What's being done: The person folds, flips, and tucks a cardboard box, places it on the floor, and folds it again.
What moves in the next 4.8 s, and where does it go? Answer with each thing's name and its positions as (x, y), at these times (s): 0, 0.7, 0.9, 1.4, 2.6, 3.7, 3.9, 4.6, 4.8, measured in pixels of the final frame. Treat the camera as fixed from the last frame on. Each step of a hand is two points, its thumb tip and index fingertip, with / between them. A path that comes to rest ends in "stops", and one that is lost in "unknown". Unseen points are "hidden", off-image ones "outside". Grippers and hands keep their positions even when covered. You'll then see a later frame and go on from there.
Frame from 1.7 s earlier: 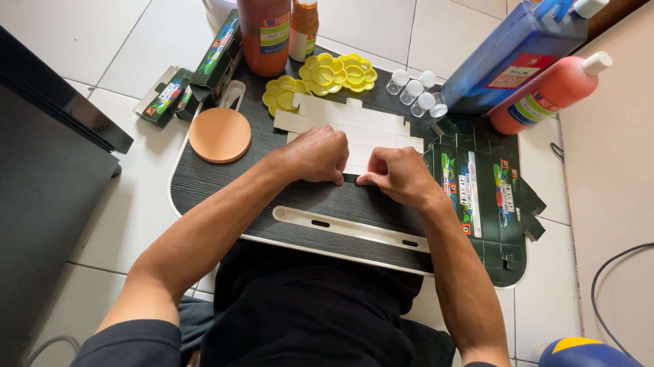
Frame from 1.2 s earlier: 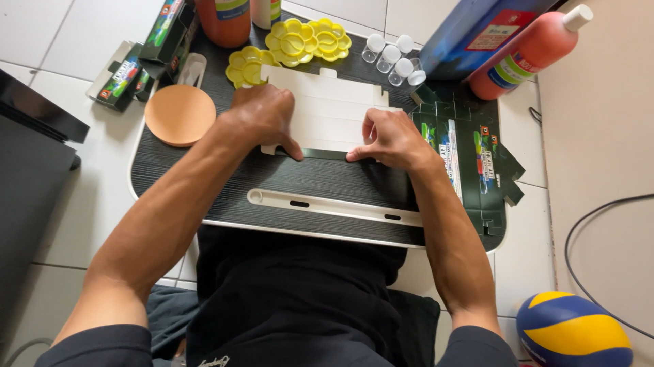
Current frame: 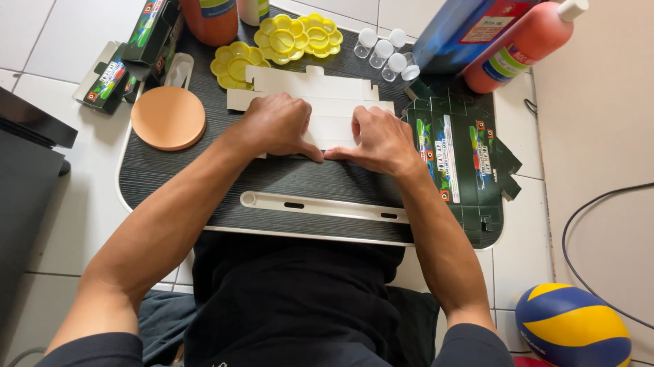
flat cardboard box, printed dark green outside and white inside: (319, 112) (321, 118) (323, 112) (324, 118) (308, 123) (320, 124) (317, 127) (332, 120) (324, 122)
left hand: (320, 163)/(299, 138) (319, 170)/(307, 128) (320, 164)/(312, 136) (328, 150)/(312, 133) (284, 158)/(269, 119) (320, 165)/(304, 122) (288, 168)/(278, 118) (305, 149)/(310, 122) (308, 143)/(314, 104)
right hand: (326, 155)/(357, 136) (359, 159)/(366, 153) (362, 149)/(366, 144) (342, 146)/(345, 132) (336, 154)/(348, 123) (340, 159)/(360, 123) (354, 163)/(365, 122) (365, 149)/(371, 119) (359, 137)/(363, 102)

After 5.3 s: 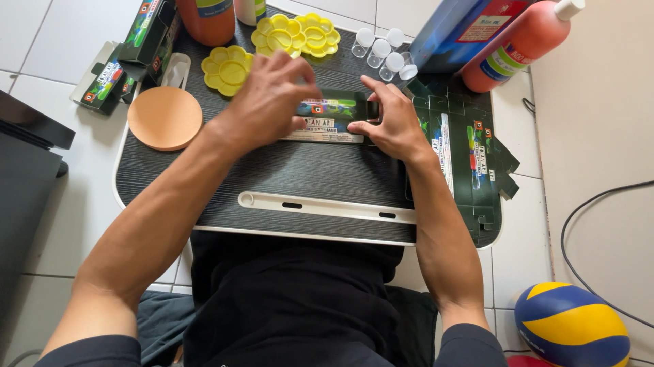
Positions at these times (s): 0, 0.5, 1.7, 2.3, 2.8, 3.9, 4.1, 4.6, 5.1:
flat cardboard box, printed dark green outside and white inside: (321, 116) (326, 119) (335, 106) (328, 96) (326, 91) (342, 97) (328, 110) (334, 88) (338, 107)
left hand: (306, 127)/(321, 97) (322, 139)/(320, 126) (328, 103)/(316, 110) (311, 90)/(294, 94) (297, 81)/(284, 84) (327, 109)/(313, 92) (319, 120)/(307, 85) (328, 110)/(310, 51) (344, 110)/(363, 91)
right hand: (348, 129)/(362, 77) (343, 154)/(344, 108) (357, 106)/(353, 107) (372, 101)/(370, 101) (372, 101)/(371, 101) (375, 99)/(374, 100) (368, 103)/(368, 107) (371, 93)/(388, 67) (347, 106)/(359, 69)

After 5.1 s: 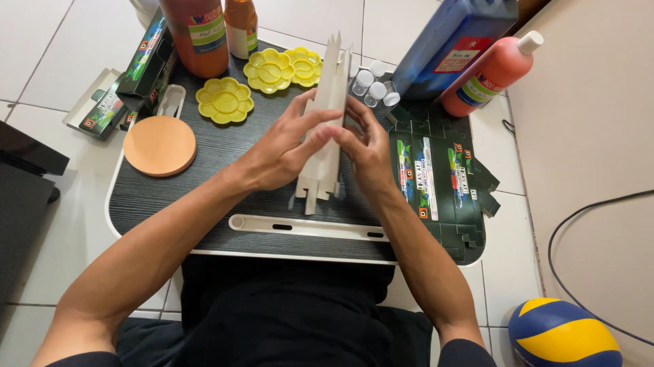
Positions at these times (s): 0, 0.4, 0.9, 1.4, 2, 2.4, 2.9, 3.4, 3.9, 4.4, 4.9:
flat cardboard box, printed dark green outside and white inside: (325, 127) (347, 129) (321, 121) (316, 140) (316, 147) (314, 140) (311, 135) stops
left hand: (330, 130)/(348, 113) (276, 134)/(312, 118) (298, 146)/(299, 146) (299, 168)/(298, 158) (303, 167)/(298, 162) (305, 164)/(298, 146) (303, 163)/(289, 143) (284, 165)/(274, 137) (266, 166)/(271, 141) (267, 165)/(271, 147) (272, 159)/(270, 141)
right hand: (333, 127)/(345, 93) (381, 117)/(360, 114) (364, 117)/(372, 91) (332, 172)/(329, 165) (327, 165)/(330, 167) (324, 158)/(329, 147) (323, 162)/(337, 144) (338, 167)/(350, 142) (350, 169)/(351, 145) (350, 169)/(355, 147) (351, 165)/(353, 152)

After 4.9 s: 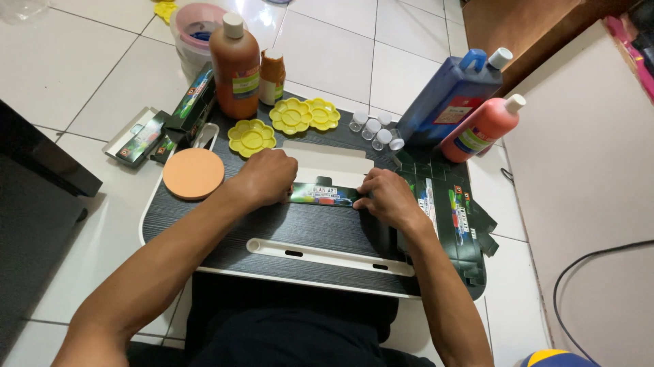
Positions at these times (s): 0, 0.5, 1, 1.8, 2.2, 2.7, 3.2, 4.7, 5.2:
flat cardboard box, printed dark green outside and white inside: (321, 178) (326, 175) (320, 179) (327, 179) (325, 179) (322, 174) (322, 175) (343, 165) (343, 177)
left hand: (284, 198)/(284, 181) (336, 205)/(332, 187) (291, 206)/(280, 181) (329, 198)/(333, 183) (332, 201)/(333, 177) (334, 192)/(323, 182) (331, 195)/(322, 189) (301, 138)/(294, 109) (294, 134)/(292, 118)
right hand: (356, 207)/(358, 195) (347, 205)/(358, 194) (353, 208)/(361, 190) (355, 198)/(358, 191) (357, 192)/(359, 187) (356, 190)/(358, 187) (357, 192)/(359, 188) (363, 188)/(362, 168) (366, 180)/(370, 174)

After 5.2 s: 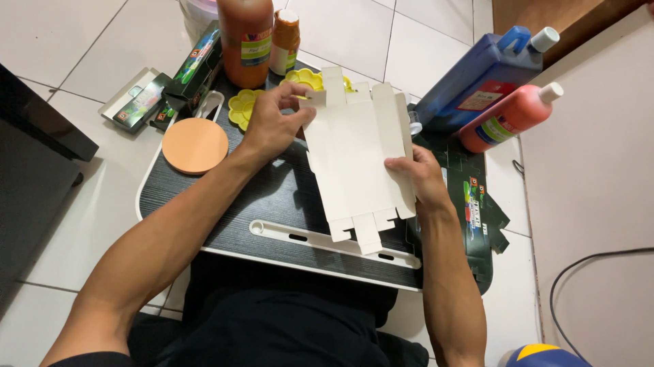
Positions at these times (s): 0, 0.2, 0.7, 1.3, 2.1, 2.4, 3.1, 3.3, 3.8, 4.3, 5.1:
flat cardboard box, printed dark green outside and white inside: (358, 158) (362, 163) (358, 165) (359, 162) (352, 171) (353, 170) (356, 175) (358, 176) (353, 180) stops
left hand: (309, 108)/(308, 90) (326, 118)/(323, 102) (320, 117)/(315, 121) (338, 126)/(322, 100) (324, 114)/(322, 95) (326, 111)/(328, 96) (324, 120)/(332, 109) (341, 152)/(337, 123) (327, 132)/(323, 128) (336, 128)/(328, 111) (311, 96)/(318, 87)
right hand: (382, 163)/(387, 157) (384, 165)/(388, 159) (382, 166)/(387, 159) (382, 164)/(385, 156) (374, 171)/(377, 161) (379, 168)/(382, 160) (375, 171)/(379, 163) (377, 170)/(380, 161) (373, 175)/(374, 166) stops

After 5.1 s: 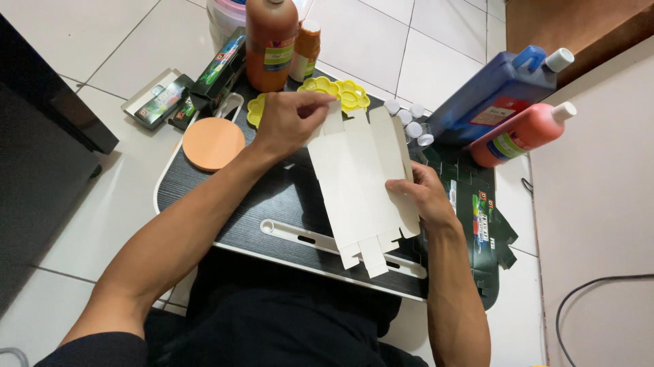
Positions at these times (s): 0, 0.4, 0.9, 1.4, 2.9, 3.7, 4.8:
flat cardboard box, printed dark green outside and white inside: (361, 186) (365, 187) (361, 188) (364, 185) (357, 194) (357, 198) (351, 200)
left hand: (328, 105)/(335, 96) (332, 113)/(333, 109) (334, 120)/(331, 106) (344, 129)/(334, 101) (348, 140)/(348, 132) (346, 145)/(346, 142) (357, 146)/(346, 140)
right hand: (384, 186)/(385, 176) (386, 185)/(385, 175) (386, 187)/(384, 175) (387, 185)/(386, 174) (374, 183)/(378, 183) (379, 177)/(383, 179) (369, 172)/(368, 185)

